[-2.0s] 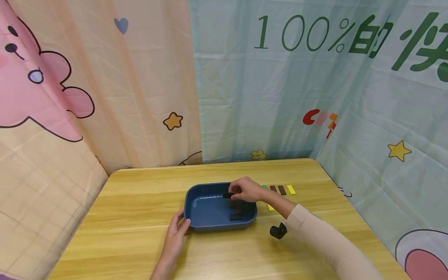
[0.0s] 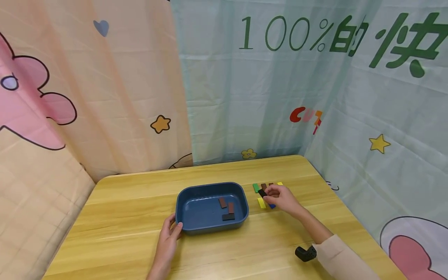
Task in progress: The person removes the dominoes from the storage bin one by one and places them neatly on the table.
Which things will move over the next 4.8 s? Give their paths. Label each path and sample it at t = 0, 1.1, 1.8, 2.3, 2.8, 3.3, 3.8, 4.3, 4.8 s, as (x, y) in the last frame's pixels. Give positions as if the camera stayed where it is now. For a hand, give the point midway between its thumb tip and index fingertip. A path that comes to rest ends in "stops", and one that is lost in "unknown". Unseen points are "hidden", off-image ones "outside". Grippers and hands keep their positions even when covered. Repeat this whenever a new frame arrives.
black domino: (262, 193) (288, 199) stops
right hand: (263, 197) (289, 204) (290, 205) (291, 204) (283, 197) (269, 196) (259, 191) (247, 185) (230, 192)

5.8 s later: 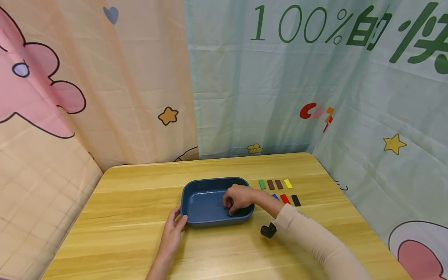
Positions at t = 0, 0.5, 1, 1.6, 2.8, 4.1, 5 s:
black domino: (232, 210) (230, 206) (226, 199) (228, 188) (249, 185) (273, 216) (272, 219)
right hand: (226, 213) (226, 212) (221, 204) (222, 190) (245, 184) (269, 212) (270, 215)

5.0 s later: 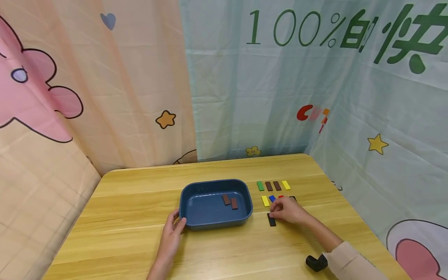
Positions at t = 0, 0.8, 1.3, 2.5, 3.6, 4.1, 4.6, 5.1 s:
brown domino: (226, 200) (226, 200) (226, 200) (226, 200) (224, 199) (223, 194) (232, 192) (241, 189)
right hand: (270, 215) (262, 201) (247, 196) (220, 200) (218, 205) (218, 200) (226, 196) (235, 193)

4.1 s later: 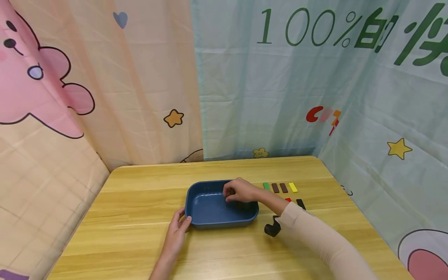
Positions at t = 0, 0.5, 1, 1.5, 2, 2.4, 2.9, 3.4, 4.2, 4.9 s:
brown domino: (230, 195) (238, 193) (248, 191) (261, 196) (269, 200) (276, 204) (286, 213) (290, 221) stops
right hand: (224, 200) (232, 197) (242, 194) (255, 195) (263, 198) (271, 202) (282, 211) (285, 218) (287, 219) (282, 211)

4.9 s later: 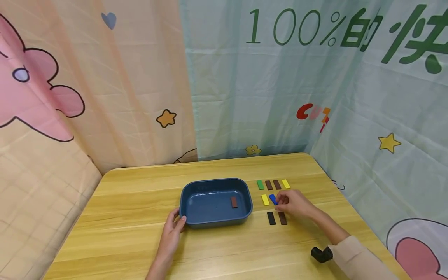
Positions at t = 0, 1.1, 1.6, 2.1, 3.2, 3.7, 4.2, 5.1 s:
brown domino: (234, 202) (234, 202) (234, 202) (233, 201) (225, 191) (236, 184) (253, 191) (270, 199)
right hand: (275, 207) (241, 186) (230, 192) (229, 206) (225, 195) (236, 189) (253, 195) (270, 202)

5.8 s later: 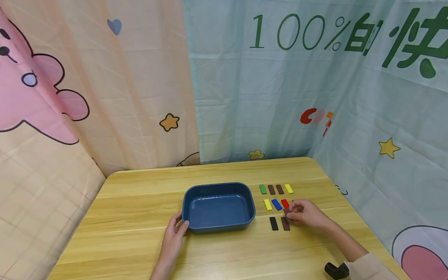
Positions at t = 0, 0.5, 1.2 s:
brown domino: (288, 215) (294, 222) (294, 223)
right hand: (287, 216) (293, 223) (294, 223)

